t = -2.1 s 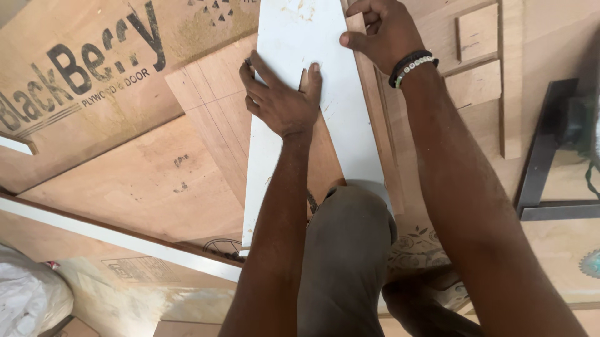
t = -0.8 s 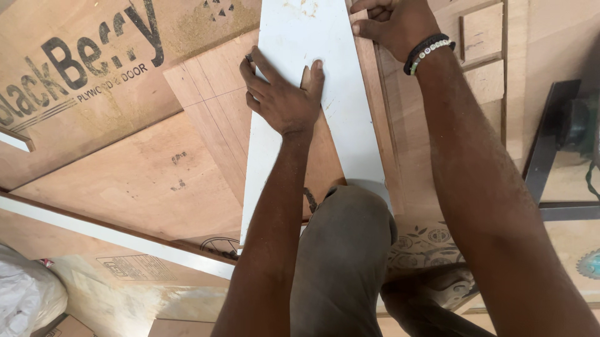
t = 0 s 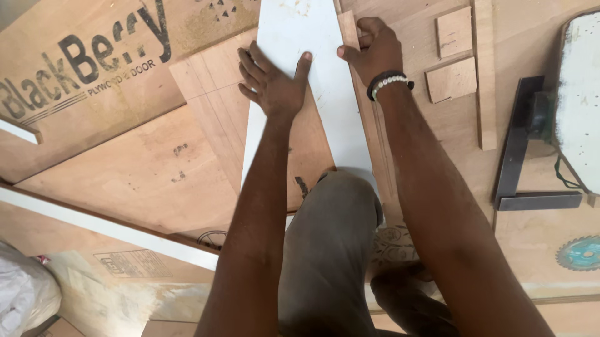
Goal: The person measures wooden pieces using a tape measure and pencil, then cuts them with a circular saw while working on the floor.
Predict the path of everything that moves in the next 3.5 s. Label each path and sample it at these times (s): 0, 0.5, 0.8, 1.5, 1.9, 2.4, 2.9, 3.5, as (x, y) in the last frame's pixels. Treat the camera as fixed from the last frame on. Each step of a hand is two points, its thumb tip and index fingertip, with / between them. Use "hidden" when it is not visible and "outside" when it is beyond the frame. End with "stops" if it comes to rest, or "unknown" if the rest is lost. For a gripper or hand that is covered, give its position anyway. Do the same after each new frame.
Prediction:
green circular saw: (572, 103) (572, 103) (572, 103) outside (580, 162) (480, 237) (447, 239) (441, 234)
blue and white tape measure: hidden (452, 181) (477, 199) (489, 215) stops
white triangular frame board: (300, 45) (299, 57) (300, 45) (302, 49) (303, 53) (328, 96) (332, 101) (335, 99)
tapered plywood plank with QUALITY stamp: (358, 89) (364, 105) stops
left hand: (311, 57)/(249, 44) (324, 60)/(246, 44) (326, 59)/(249, 40) (326, 59)/(249, 41) (326, 57)/(250, 38) (321, 61)/(253, 44) stops
right hand: (342, 51)/(359, 25) (379, 98)/(389, 82) (474, 216)/(455, 194) outside outside (520, 291)/(472, 268) (468, 299)/(440, 280) (462, 293)/(435, 268)

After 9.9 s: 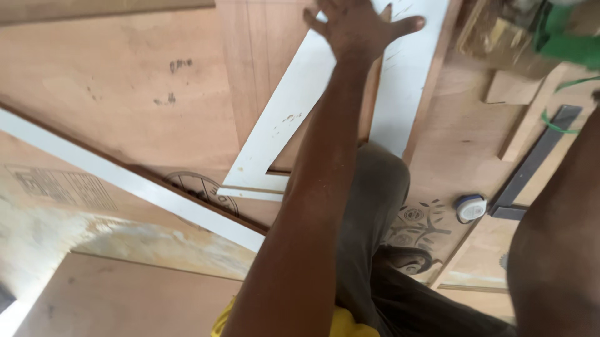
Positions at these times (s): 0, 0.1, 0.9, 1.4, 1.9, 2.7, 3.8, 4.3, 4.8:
green circular saw: (536, 33) (559, 53) outside stops
blue and white tape measure: (471, 208) (471, 208) (471, 208) (475, 202) (466, 204) (507, 230) (407, 180) (409, 182) (440, 229)
white triangular frame board: (319, 61) (318, 59) outside (400, 20) (392, 38) (296, 26) stops
tapered plywood plank with QUALITY stamp: (431, 80) (431, 80) (431, 80) (431, 80) (431, 80) (431, 80) (431, 80) (430, 98) (425, 140)
left hand: (419, 26)/outside (418, 27)/outside (415, 28)/outside (354, 153)/(327, 81) (390, 191)/(414, 155) (495, 228)/(465, 210) (451, 183)/(406, 140) (447, 179)/(403, 136) (441, 143)/(421, 135)
right hand: outside outside (590, 186)/(572, 174) (463, 211)/(486, 202) (448, 216)/(479, 201) (517, 255)/(502, 215) (404, 169)/(397, 169) (404, 175)/(397, 171) (443, 220)/(424, 221)

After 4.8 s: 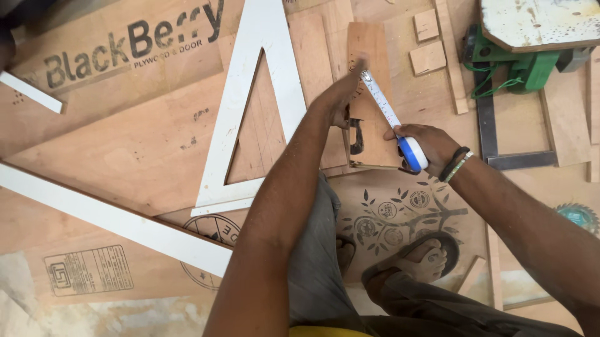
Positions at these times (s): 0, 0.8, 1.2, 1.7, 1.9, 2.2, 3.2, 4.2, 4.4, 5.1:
blue and white tape measure: (412, 154) (464, 167) (468, 165) (467, 164) (475, 172) (529, 124) (584, 101) (517, 128) stops
tapered plywood plank with QUALITY stamp: (369, 94) (401, 75) (391, 77) (390, 74) (386, 68) (428, 52) (440, 48) (425, 68) (425, 70) (416, 68)
left hand: (358, 58)/(362, 87) (395, 38)/(397, 44) (378, 39)/(381, 45) (382, 44)/(383, 33) (392, 52)/(377, 19) (413, 80)/(407, 67) (412, 75)/(402, 76) (404, 79)/(415, 66) (405, 83)/(409, 55) (393, 91)/(397, 49)
right hand: (399, 127)/(387, 139) (423, 145)/(434, 163) (426, 143)/(437, 163) (425, 145)/(436, 164) (432, 156)/(441, 175) (491, 91)/(487, 112) (550, 51)/(538, 82) (481, 95)/(481, 116) (486, 96)/(483, 118) (487, 98)/(480, 117)

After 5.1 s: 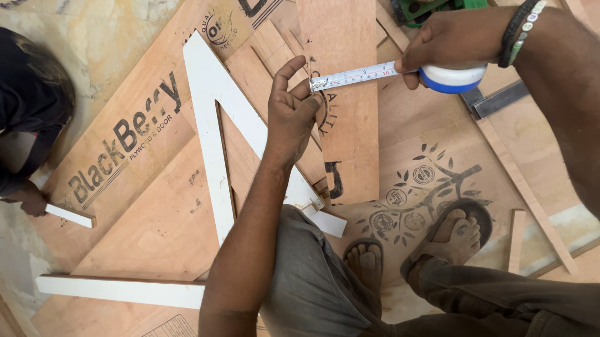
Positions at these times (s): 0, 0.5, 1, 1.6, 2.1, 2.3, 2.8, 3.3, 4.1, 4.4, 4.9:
blue and white tape measure: (453, 77) (452, 76) (449, 74) (425, 133) (429, 120) stops
white triangular frame board: (216, 98) (216, 98) (216, 98) (216, 98) (216, 98) (216, 98) (216, 98) (197, 119) (192, 124) stops
tapered plywood plank with QUALITY stamp: (341, 61) (346, 56) (331, 61) (277, 75) (192, 126) (232, 134) (290, 97) (276, 96) (243, 108) (281, 91) (514, 60)
left hand: (316, 99)/(303, 59) (316, 97)/(301, 59) (304, 88)/(293, 57) (259, 81)/(276, 79) (275, 75)/(293, 61) (227, 83)/(267, 59) (287, 125)/(254, 123) (268, 156)/(229, 152) (293, 135)/(257, 106) (342, 182)/(334, 133) (415, 148)/(437, 89)
right hand: (409, 65)/(415, 83) (408, 65)/(415, 83) (399, 37)/(396, 71) (403, 140)/(407, 126) (335, 171)/(337, 111) (351, 135)/(362, 98) (368, 101)/(388, 89) (361, 88)/(378, 78) (383, 99)/(382, 85) (429, 127)/(424, 126) (462, 157)/(490, 110)

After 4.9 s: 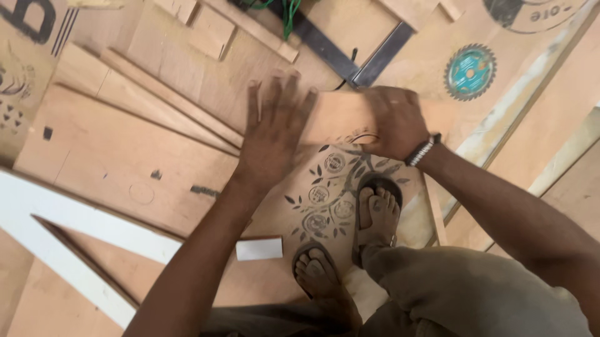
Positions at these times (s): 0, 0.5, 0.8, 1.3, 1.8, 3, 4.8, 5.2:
blue and white tape measure: (315, 106) (315, 106) (315, 106) (310, 102) (320, 111) (289, 89) (256, 130) hidden
tapered plywood plank with QUALITY stamp: (342, 117) (466, 25) (435, 35) (418, 85) stops
plywood plank with black marks: (136, 154) (138, 149) (158, 155) (188, 132) (194, 131) (186, 124) (172, 145) (183, 139)
left hand: (308, 154)/(301, 88) (204, 192)/(212, 135) (240, 170)/(204, 116) (231, 151)/(157, 113) (198, 99)/(149, 115) (255, 213)/(192, 179) (174, 181)/(160, 169) (152, 155)/(124, 132)
right hand: (358, 141)/(365, 85) (435, 55)/(483, 33) (389, 73)/(413, 31) (317, 123)/(301, 95) (317, 135)/(314, 104) (288, 109)/(284, 78) (130, 102)/(146, 72) (191, 128)/(227, 117)

